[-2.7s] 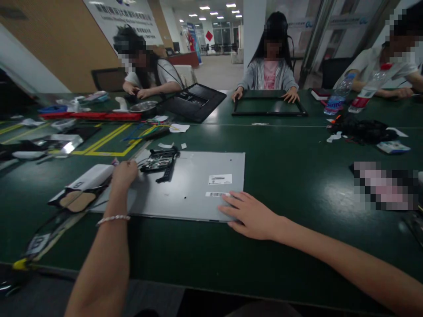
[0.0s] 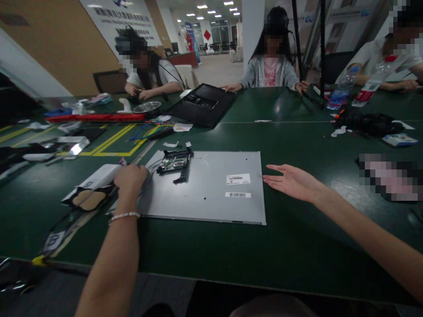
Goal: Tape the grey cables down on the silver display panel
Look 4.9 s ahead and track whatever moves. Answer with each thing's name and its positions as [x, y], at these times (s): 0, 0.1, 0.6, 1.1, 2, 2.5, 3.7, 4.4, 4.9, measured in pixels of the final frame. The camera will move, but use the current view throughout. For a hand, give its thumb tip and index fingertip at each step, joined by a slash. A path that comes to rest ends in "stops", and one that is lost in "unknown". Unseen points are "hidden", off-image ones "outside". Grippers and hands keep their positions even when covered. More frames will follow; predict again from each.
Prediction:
silver display panel: hidden [201, 185] [208, 186] [220, 188] [242, 192] [243, 193] [266, 192] [273, 192] [273, 193]
right hand: [276, 166]/[268, 166] [276, 166]/[268, 166] [282, 167]/[274, 165] [297, 172]/[287, 169] [328, 167]/[317, 164] [321, 169]/[310, 162] [332, 165]/[329, 157] [323, 173]/[323, 159] [323, 174]/[324, 161]

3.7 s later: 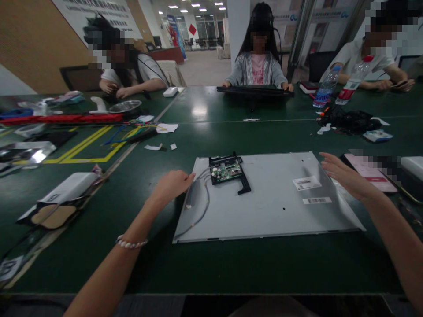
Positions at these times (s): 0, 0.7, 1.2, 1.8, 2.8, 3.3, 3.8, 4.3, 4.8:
silver display panel: [260, 193] [267, 192] stops
circuit board in black bracket: [227, 171] [227, 171] [227, 171] [227, 171] [237, 171] [254, 174] [271, 180] stops
left hand: [196, 175]/[185, 191] [202, 176]/[191, 191] [204, 178]/[192, 191] [203, 180]/[192, 192] [224, 181]/[218, 152] [242, 188]/[240, 154] [260, 194]/[260, 160] [261, 197]/[260, 162] [258, 194]/[256, 159]
right hand: [323, 163]/[319, 154] [315, 171]/[314, 157] [315, 172]/[314, 158] [314, 174]/[313, 162] [313, 175]/[314, 163] stops

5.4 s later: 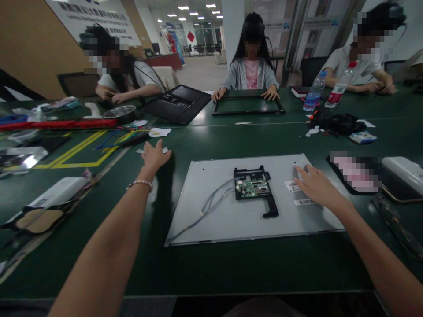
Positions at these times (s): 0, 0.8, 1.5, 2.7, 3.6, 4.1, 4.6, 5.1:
long white tape strip: [141, 151] [150, 151] [153, 155] [224, 183] [213, 180] [210, 181] [210, 181] [241, 176]
short white tape piece: [165, 150] hidden hidden hidden [218, 186] [214, 187] [214, 186] [275, 179]
left hand: [172, 150]/[161, 142] [169, 152]/[165, 155] [172, 158]/[170, 161] [220, 180]/[225, 180] [207, 177]/[211, 172] [206, 178]/[210, 174] [201, 177]/[205, 177] [220, 177]/[224, 168]
right hand: [296, 179]/[295, 168] [297, 179]/[296, 167] [298, 181]/[296, 169] [297, 181]/[296, 169] [234, 183]/[229, 177] [217, 187]/[217, 184] [221, 184]/[216, 182] [278, 176]/[274, 173]

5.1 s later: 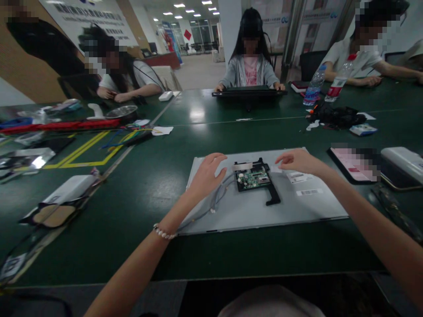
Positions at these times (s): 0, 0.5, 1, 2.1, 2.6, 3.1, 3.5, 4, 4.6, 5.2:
long white tape strip: [243, 166] [245, 167] [242, 163] [225, 175] [225, 175] [225, 175] [225, 175] [225, 176] [219, 179] [225, 191]
short white tape piece: [276, 169] [285, 176] [285, 179] [282, 179] [280, 176] [279, 175] [278, 177] stops
left hand: [224, 168]/[227, 160] [243, 167]/[239, 163] [241, 166]/[244, 160] [265, 190]/[273, 179] [268, 187]/[279, 174] [269, 188]/[276, 178] [263, 184]/[270, 169] [218, 173]/[211, 173] [214, 175]/[213, 176] [220, 180]/[221, 183]
right hand: [279, 166]/[275, 164] [289, 175]/[285, 174] [290, 180]/[286, 181] [285, 177]/[283, 180] [282, 174]/[279, 176] [280, 176]/[277, 175] [280, 178]/[278, 177] [277, 167]/[272, 167] [242, 169]/[231, 165] [239, 200]/[234, 201]

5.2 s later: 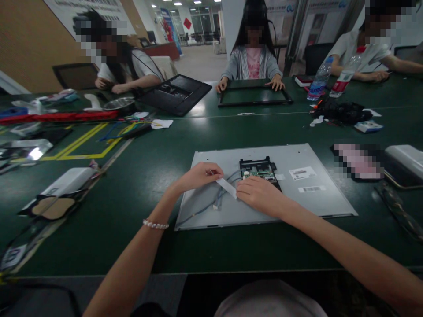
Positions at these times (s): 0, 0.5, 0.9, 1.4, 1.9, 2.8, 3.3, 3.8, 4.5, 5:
silver display panel: [258, 182] [258, 182] [258, 182] [258, 182] [258, 182] [258, 182] [258, 182] [257, 182] [238, 179] [236, 180]
long white tape strip: [227, 187] [229, 181] [230, 184] [230, 187] [230, 185] [232, 185] [123, 169] stops
left hand: [222, 175]/[223, 178] [223, 169]/[228, 167] [228, 179]/[231, 181] [228, 181]/[228, 183] [227, 183]/[228, 183] [232, 185]/[227, 181] [205, 163]/[200, 151] [199, 159]/[194, 150] [195, 154]/[183, 144] [202, 156]/[195, 144]
right hand: [241, 195]/[236, 196] [240, 192]/[235, 194] [239, 193]/[235, 195] [237, 195]/[234, 196] [235, 206]/[229, 202] [248, 196]/[239, 193] [308, 160]/[306, 153] [315, 158]/[310, 150] [297, 174]/[292, 159] [289, 192]/[281, 168]

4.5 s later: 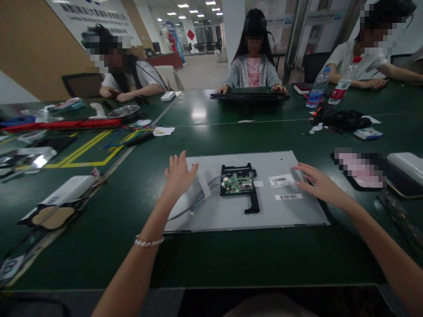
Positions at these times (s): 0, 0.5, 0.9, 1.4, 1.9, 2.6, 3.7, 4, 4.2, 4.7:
silver display panel: [239, 188] [236, 189] [230, 190] [224, 189] [204, 187] [177, 187] [167, 189] stops
circuit board in black bracket: [238, 182] [238, 182] [238, 182] [238, 182] [238, 182] [238, 182] [238, 182] [160, 180] [159, 180] [147, 169]
left hand: [197, 164]/[185, 153] [203, 166]/[197, 154] [213, 172]/[212, 160] [224, 179]/[225, 167] [239, 188]/[242, 176] [232, 187]/[231, 173] [193, 181]/[190, 168] [178, 186]/[172, 177] [181, 184]/[177, 177] [165, 172]/[162, 168]
right hand: [298, 184]/[293, 168] [290, 202]/[282, 177] [289, 205]/[282, 178] [283, 210]/[278, 181] [258, 210]/[256, 180] [227, 205]/[232, 178] [212, 202]/[214, 182] stops

